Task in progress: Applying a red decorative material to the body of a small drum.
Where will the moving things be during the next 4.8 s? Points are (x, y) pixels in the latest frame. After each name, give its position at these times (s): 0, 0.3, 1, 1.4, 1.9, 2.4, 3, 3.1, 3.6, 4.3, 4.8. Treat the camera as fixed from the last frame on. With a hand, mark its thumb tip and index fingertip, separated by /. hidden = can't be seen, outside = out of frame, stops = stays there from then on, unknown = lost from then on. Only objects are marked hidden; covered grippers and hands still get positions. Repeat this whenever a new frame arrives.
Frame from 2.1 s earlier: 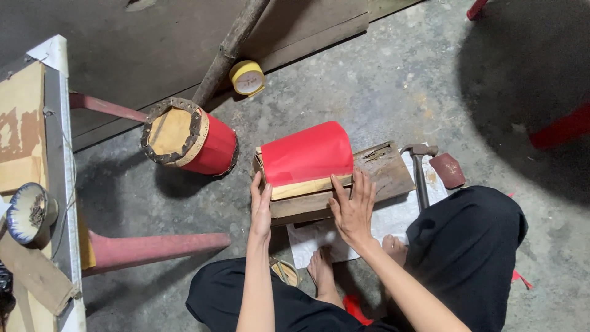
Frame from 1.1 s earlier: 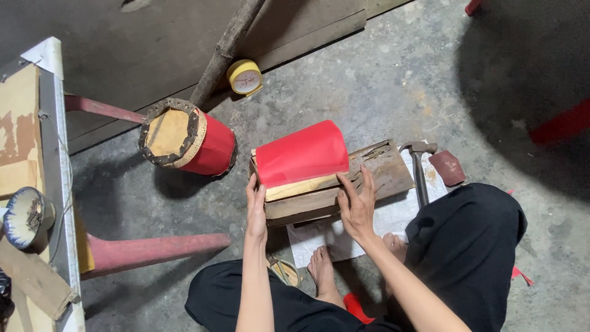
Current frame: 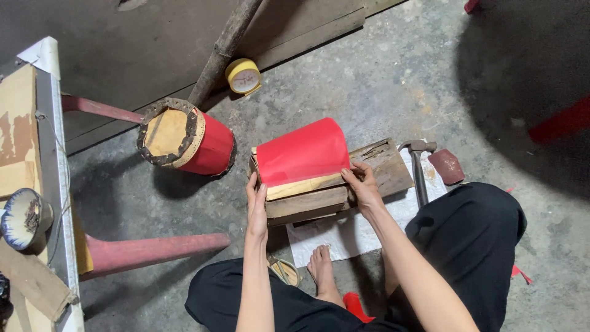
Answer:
right hand: (341, 169)/(354, 164) (341, 168)/(347, 164) (352, 167)/(348, 166) (347, 167)/(349, 166) (346, 179)/(344, 170) (348, 175)/(345, 169) (355, 174)/(356, 176) (363, 174)/(361, 171) (333, 173)/(347, 173) (334, 170)/(351, 162) (327, 177)/(343, 162)

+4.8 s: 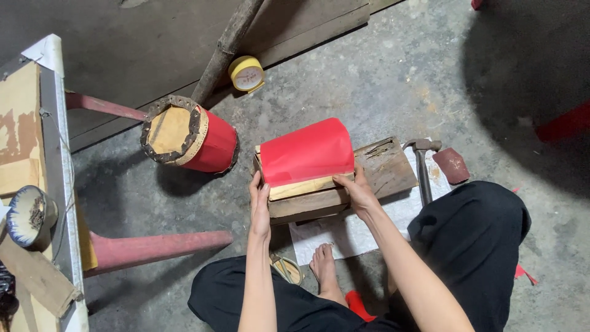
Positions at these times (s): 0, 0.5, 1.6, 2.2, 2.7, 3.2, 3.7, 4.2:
right hand: (330, 176)/(346, 160) (328, 176)/(342, 164) (344, 170)/(346, 158) (342, 172)/(344, 158) (343, 161)/(350, 153) (358, 156)/(357, 154) (342, 171)/(348, 163) (344, 172)/(346, 161)

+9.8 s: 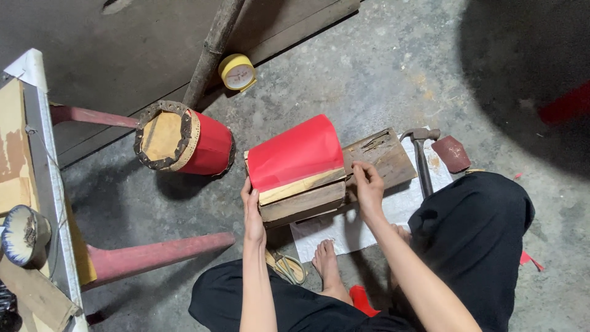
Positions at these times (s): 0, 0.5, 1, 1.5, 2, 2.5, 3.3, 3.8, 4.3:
left hand: (256, 189)/(249, 175) (257, 189)/(249, 175) (257, 189)/(249, 175) (258, 189)/(250, 175) (258, 189)/(250, 175) (258, 188)/(250, 174) (270, 187)/(257, 173) (265, 185)/(254, 173) (265, 185)/(254, 172)
right hand: (356, 166)/(353, 164) (346, 174)/(343, 170) (345, 166)/(341, 166) (349, 166)/(344, 163) (354, 168)/(353, 163) (348, 174)/(350, 169) (283, 209)/(275, 192) (301, 200)/(296, 183) (329, 189)/(326, 175)

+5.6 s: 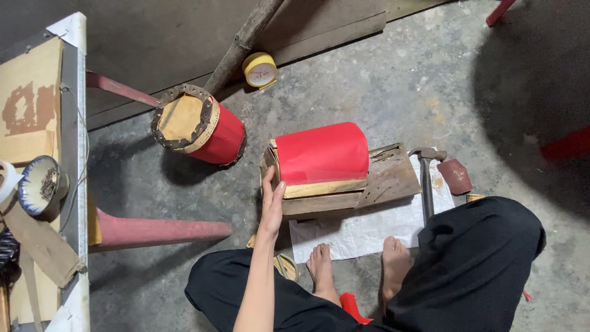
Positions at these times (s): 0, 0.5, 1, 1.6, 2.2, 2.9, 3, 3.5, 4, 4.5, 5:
left hand: (284, 181)/(272, 166) (286, 185)/(275, 166) (291, 184)/(278, 164) (291, 186)/(280, 164) (293, 185)/(285, 163) (295, 184)/(286, 163) (296, 184)/(287, 163) (303, 186)/(289, 168) (308, 187)/(293, 171) (316, 189)/(301, 173) (309, 189)/(295, 173)

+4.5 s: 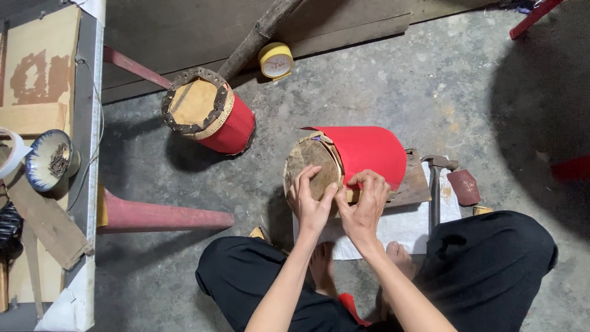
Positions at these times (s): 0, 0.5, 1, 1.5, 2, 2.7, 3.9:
wooden drum body with red sheet attached: (347, 169) (348, 167) (345, 167) (347, 167) (347, 168) (342, 174) (361, 168)
left hand: (337, 186)/(322, 168) (329, 185)/(316, 168) (325, 185)/(313, 168) (325, 185)/(313, 168) (323, 183)/(314, 167) (310, 175)/(295, 161) (326, 176)/(309, 162)
right hand: (340, 188)/(350, 185) (332, 192)/(344, 181) (325, 202)/(329, 188) (324, 203)/(334, 184) (323, 203)/(337, 179) (381, 177)/(390, 168) (426, 152)/(401, 150)

